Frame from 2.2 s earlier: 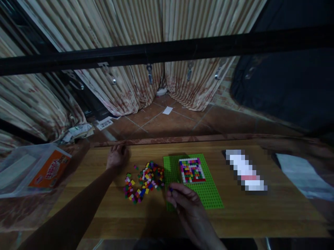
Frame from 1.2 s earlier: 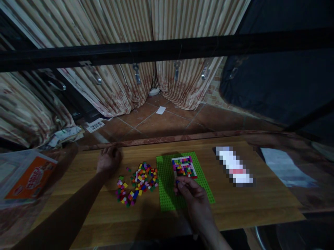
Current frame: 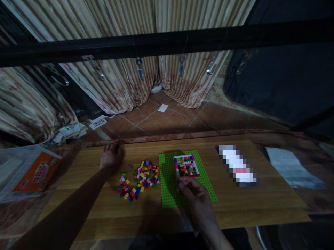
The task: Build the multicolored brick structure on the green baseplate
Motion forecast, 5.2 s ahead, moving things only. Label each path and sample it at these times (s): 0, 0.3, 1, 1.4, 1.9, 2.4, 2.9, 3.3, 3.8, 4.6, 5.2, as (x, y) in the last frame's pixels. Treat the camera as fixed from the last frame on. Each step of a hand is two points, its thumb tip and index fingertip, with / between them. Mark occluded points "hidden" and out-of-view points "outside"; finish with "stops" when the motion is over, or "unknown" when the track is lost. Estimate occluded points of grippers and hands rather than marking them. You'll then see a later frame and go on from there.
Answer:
small dark blue brick: (178, 182) (178, 181) (179, 183) (179, 182) (181, 180) (184, 165) hidden hidden hidden hidden hidden
right hand: (180, 183)/(180, 180) (180, 183)/(179, 181) (180, 183)/(179, 180) (180, 183)/(179, 180) (185, 181)/(184, 177) (187, 166)/(184, 163) (181, 161)/(176, 159) (182, 162)/(176, 161) (182, 161)/(178, 158) (182, 160)/(181, 156) (174, 170)/(170, 167)

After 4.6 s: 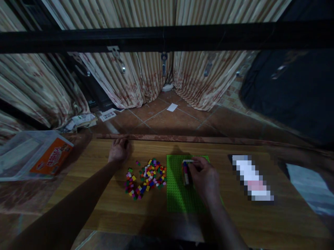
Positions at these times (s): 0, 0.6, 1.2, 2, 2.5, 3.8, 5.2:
small dark brick: hidden hidden hidden (155, 184) (193, 169) (190, 163) hidden
right hand: (192, 164)/(191, 159) (185, 174)/(181, 170) (160, 187)/(157, 188) (159, 186)/(153, 189) (197, 172)/(192, 169) (194, 166)/(190, 161) (195, 164)/(193, 158)

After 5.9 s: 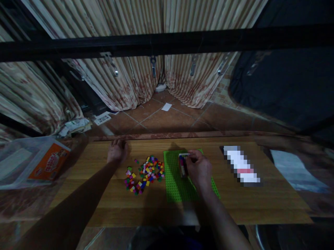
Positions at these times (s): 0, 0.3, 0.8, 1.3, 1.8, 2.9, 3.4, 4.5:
small green brick: hidden hidden hidden hidden (170, 179) (187, 161) (188, 160) hidden
right hand: (189, 157)/(187, 152) (185, 161)/(182, 158) (163, 181)/(158, 185) (162, 179)/(159, 182) (173, 181)/(168, 179) (192, 165)/(188, 162) (192, 163)/(188, 160) (189, 157)/(186, 155)

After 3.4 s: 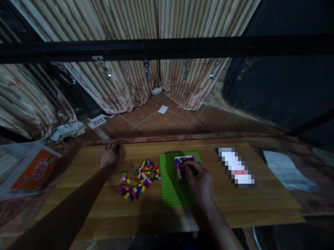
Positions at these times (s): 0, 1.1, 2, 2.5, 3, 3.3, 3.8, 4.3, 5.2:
small toy brick: hidden hidden hidden hidden hidden hidden hidden (155, 182) (184, 161)
right hand: (188, 166)/(184, 163) (185, 161)/(182, 159) (186, 160)/(185, 158) (188, 162)/(186, 160) (161, 183)/(156, 184) (159, 181)/(155, 183) (159, 183)/(155, 186) (161, 184)/(154, 185) (188, 163)/(183, 160)

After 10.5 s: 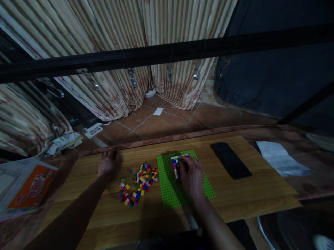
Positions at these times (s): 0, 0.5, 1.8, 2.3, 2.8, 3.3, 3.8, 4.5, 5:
small toy brick: hidden hidden hidden hidden (153, 183) (182, 160) (182, 158) hidden hidden
right hand: (182, 163)/(179, 158) (182, 163)/(179, 158) (157, 183)/(155, 184) (160, 183)/(155, 184) (159, 185)/(154, 189) (185, 161)/(180, 160) (185, 160)/(181, 158) (187, 158)/(184, 154) (186, 159)/(184, 153)

